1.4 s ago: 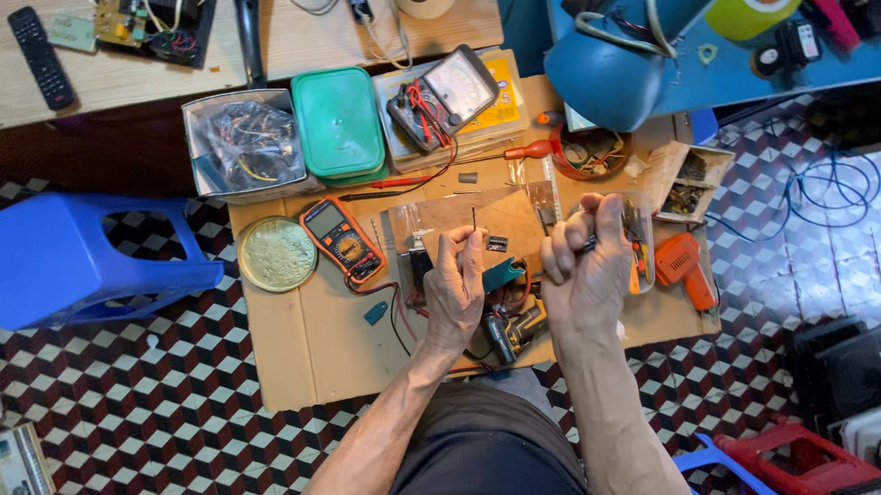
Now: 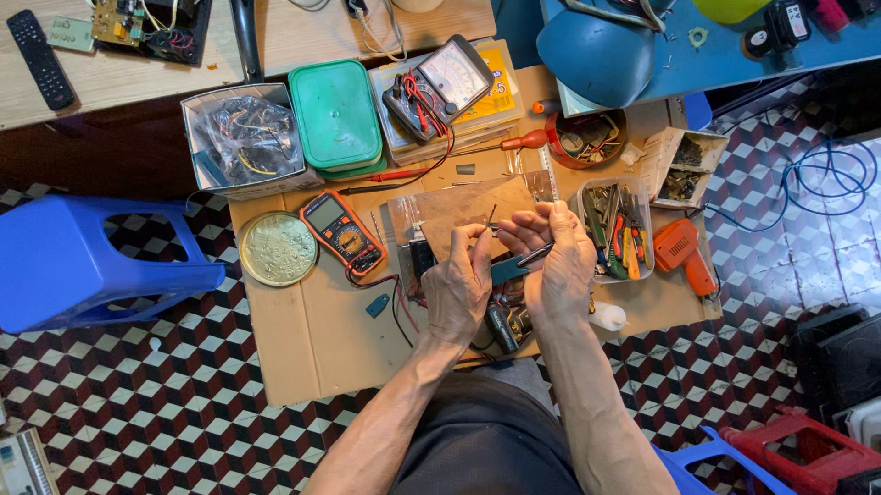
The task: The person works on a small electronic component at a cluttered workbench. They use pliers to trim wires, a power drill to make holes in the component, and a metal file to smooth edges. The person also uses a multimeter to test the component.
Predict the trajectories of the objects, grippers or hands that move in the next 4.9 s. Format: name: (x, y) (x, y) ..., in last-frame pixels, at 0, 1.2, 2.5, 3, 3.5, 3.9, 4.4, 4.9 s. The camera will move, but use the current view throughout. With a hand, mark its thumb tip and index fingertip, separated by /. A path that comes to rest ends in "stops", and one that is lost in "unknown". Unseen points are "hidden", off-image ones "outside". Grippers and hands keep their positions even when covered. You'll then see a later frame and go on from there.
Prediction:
thin drill bit: (491, 216) (486, 224) (473, 216) (474, 216) (472, 214) (463, 212) (462, 217) (372, 230)
teal drill bit case: (507, 271) (501, 274) (491, 268) (494, 269) (495, 265) (490, 263) (485, 276) (414, 277)
bunch of small drill bits: (535, 254) (539, 257) (522, 257) (523, 256) (517, 257) (511, 254) hidden hidden
left hand: (486, 240)/(478, 230) (481, 244)/(475, 237) (471, 236)/(464, 230) (474, 236)/(469, 232) (475, 234)/(470, 232) (466, 232)/(463, 229) (465, 236)/(465, 234) (386, 243)/(387, 241)
right hand: (568, 206)/(547, 208) (578, 209)/(553, 210) (556, 219)/(515, 213) (563, 223)/(524, 212) (549, 224)/(513, 212) (540, 232)/(499, 212) (535, 233)/(502, 214) (488, 167)/(489, 169)

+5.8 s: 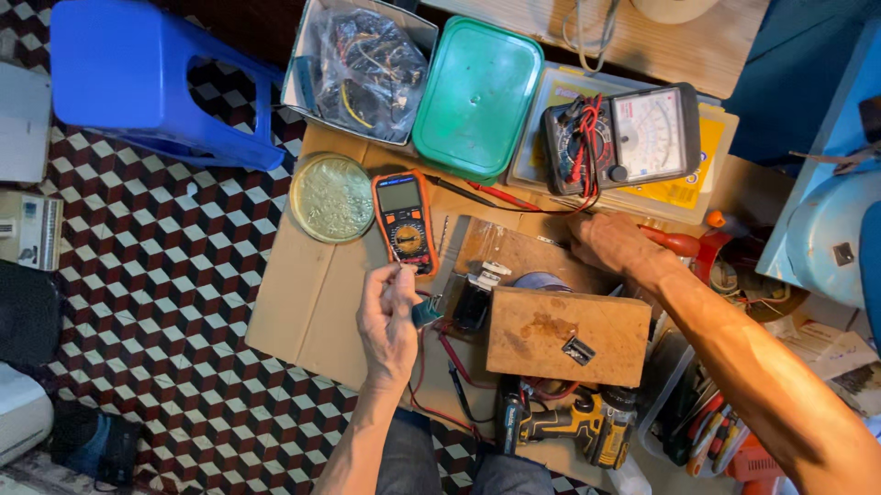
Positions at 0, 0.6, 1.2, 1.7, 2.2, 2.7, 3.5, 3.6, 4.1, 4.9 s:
thin drill bit: (396, 256) (416, 249) (448, 231) (446, 247) (413, 271) (311, 265) (322, 216) (343, 216) (403, 258) (447, 281)
teal drill bit case: (425, 312) (439, 307) (463, 297) (460, 325) (423, 336) (351, 340) (341, 298) (353, 300) (395, 340) (433, 362)
silver twist drill bit: (553, 242) hidden hidden (502, 344) (462, 353) hidden hidden hidden hidden hidden
short twist drill bit: (443, 234) (443, 234) (443, 234) (443, 234) (443, 234) (443, 234) (425, 287) (421, 299) (385, 402) (430, 424)
left hand: (406, 278)/(407, 272) (423, 271)/(424, 268) (449, 257)/(443, 249) (448, 277)/(448, 264) (414, 280)/(400, 266) (320, 288)/(328, 268) (326, 244)/(346, 239) (344, 242)/(360, 237) (399, 286)/(410, 267) (436, 309)/(430, 288)
right hand: (573, 245)/(581, 237) (590, 258)/(603, 257) (656, 264)/(669, 238) (511, 357)/(547, 331) (475, 368)/(488, 334) (493, 307)/(504, 281) (477, 207)/(490, 211) (476, 231)/(480, 237) (415, 429)/(425, 395) (462, 437)/(477, 409)

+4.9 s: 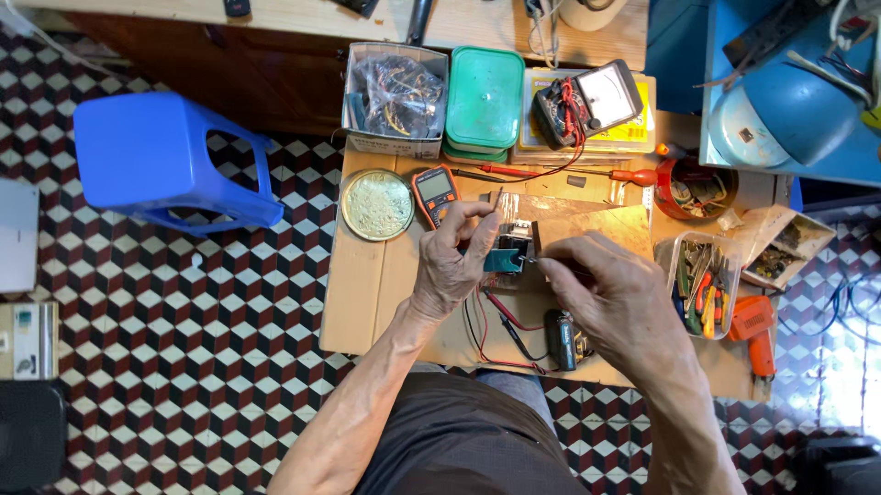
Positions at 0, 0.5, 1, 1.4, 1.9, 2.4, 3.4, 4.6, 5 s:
thin drill bit: (498, 201) (516, 206) (513, 207) (517, 212) hidden hidden (448, 262) hidden (567, 257)
teal drill bit case: (501, 260) (507, 266) (517, 266) (516, 269) (496, 284) (443, 266) hidden (429, 296) (429, 296)
yellow and black cordless drill: (578, 341) (578, 341) (578, 341) (578, 341) (578, 341) (578, 341) (578, 341) (635, 347) (701, 424)
left hand: (495, 221)/(487, 211) (509, 230)/(502, 220) (513, 229)/(507, 227) (514, 233)/(509, 229) (487, 255)/(482, 250) (388, 289)/(388, 288) (452, 277)/(455, 273) (542, 282)/(532, 286) (574, 271)/(553, 281)
right hand: (545, 268)/(547, 257) (529, 262)/(534, 242) (560, 251)/(560, 236) (541, 255)/(544, 258) (515, 264)/(497, 262) (451, 263)/(452, 252) (476, 325)/(481, 333) (588, 328)/(586, 332) (649, 398)/(636, 402)

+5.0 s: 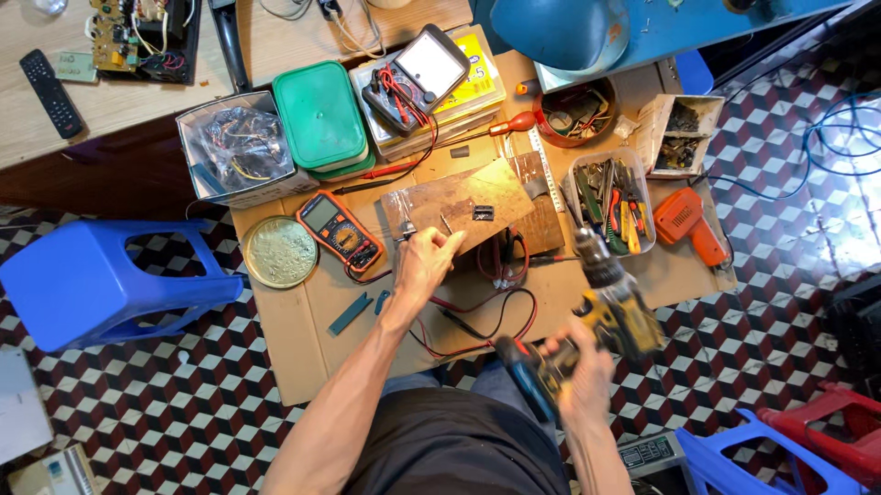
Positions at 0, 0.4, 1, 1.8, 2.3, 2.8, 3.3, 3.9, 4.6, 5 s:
thin drill bit: (446, 224) (451, 224) (451, 224) (451, 224) (451, 224) (451, 224) (440, 218) (435, 195) (494, 166) (513, 175)
yellow and black cordless drill: (592, 337) (599, 361) (594, 362) (573, 364) (543, 372) (543, 378) (563, 309) (602, 248) (630, 245) (629, 272)
thick black drill bit: hidden (511, 221) (502, 193) (503, 201) (422, 266) (369, 309) (366, 320) stops
left hand: (463, 234)/(452, 250) (565, 245)/(575, 211) (571, 204)/(574, 187) (562, 210)/(566, 200) (384, 218)/(413, 216) (376, 300)/(365, 299) (455, 227)/(443, 232) (437, 215)/(430, 206) (503, 177)/(507, 171) (514, 176)/(529, 170)
right hand: (577, 325)/(570, 332) (608, 339)/(593, 314) (575, 347)/(578, 324) (553, 349)/(556, 336) (563, 351)/(571, 330) (566, 367)/(577, 345) (559, 335)/(564, 311) (577, 289)/(574, 269) (603, 271)/(592, 236) (602, 281)/(589, 255)

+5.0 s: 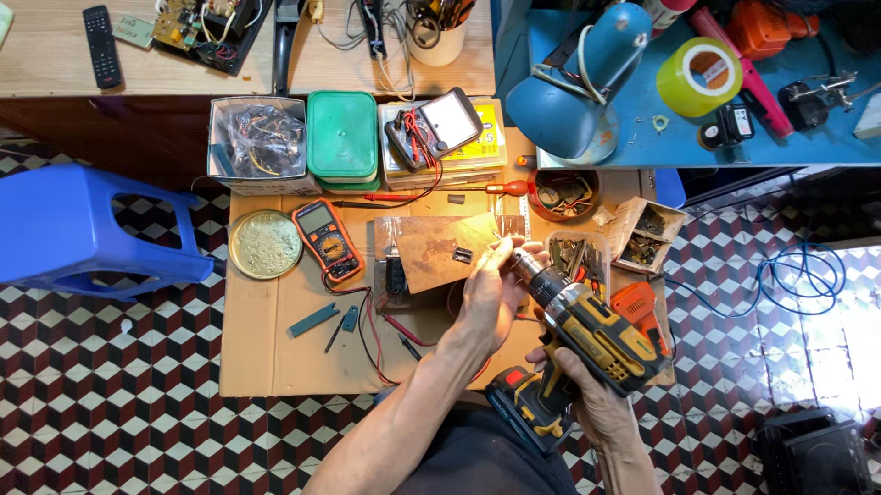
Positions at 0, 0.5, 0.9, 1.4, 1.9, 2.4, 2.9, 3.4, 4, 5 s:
thin drill bit: (505, 241) (522, 255) (532, 257) (522, 265) (516, 291) (492, 272) (561, 237) stops
yellow and black cordless drill: (581, 344) (594, 375) (600, 383) (584, 393) (548, 430) (545, 381) (600, 319) (605, 310) (602, 291) (602, 291)
small black electronic component: (463, 254) (463, 254) (463, 254) (463, 254) (463, 254) (463, 254) (463, 254) (463, 254) (472, 261) (483, 255)
left hand: (506, 241)/(520, 239) (528, 264)/(545, 262) (535, 265)/(553, 266) (524, 274)/(542, 276) (553, 309)/(558, 337) (528, 292)/(537, 312) (454, 291)/(449, 265) (454, 296)/(455, 270) (457, 292)/(455, 273) (465, 284)/(465, 269)
right hand: (561, 351)/(554, 326) (557, 383)/(563, 364) (559, 392)/(565, 373) (547, 400)/(561, 377) (539, 431)/(587, 382) (508, 392)/(553, 355) (596, 305)/(587, 298) (613, 317)/(627, 316) (470, 295)/(474, 276) (483, 285)/(490, 273)

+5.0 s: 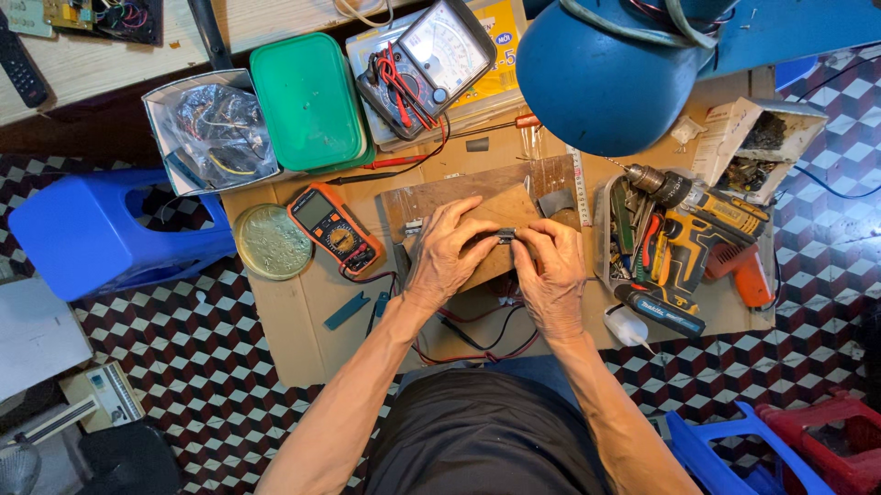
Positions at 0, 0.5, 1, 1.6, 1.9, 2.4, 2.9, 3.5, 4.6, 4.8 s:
right hand: (516, 245)/(523, 230) (518, 244)/(526, 233) (566, 246)/(573, 255) (517, 231)/(520, 238) (518, 232)/(521, 238) (517, 229)/(524, 238) (518, 227)/(525, 236) (517, 227)/(524, 235) (534, 224)/(528, 233) (529, 226)/(527, 235)

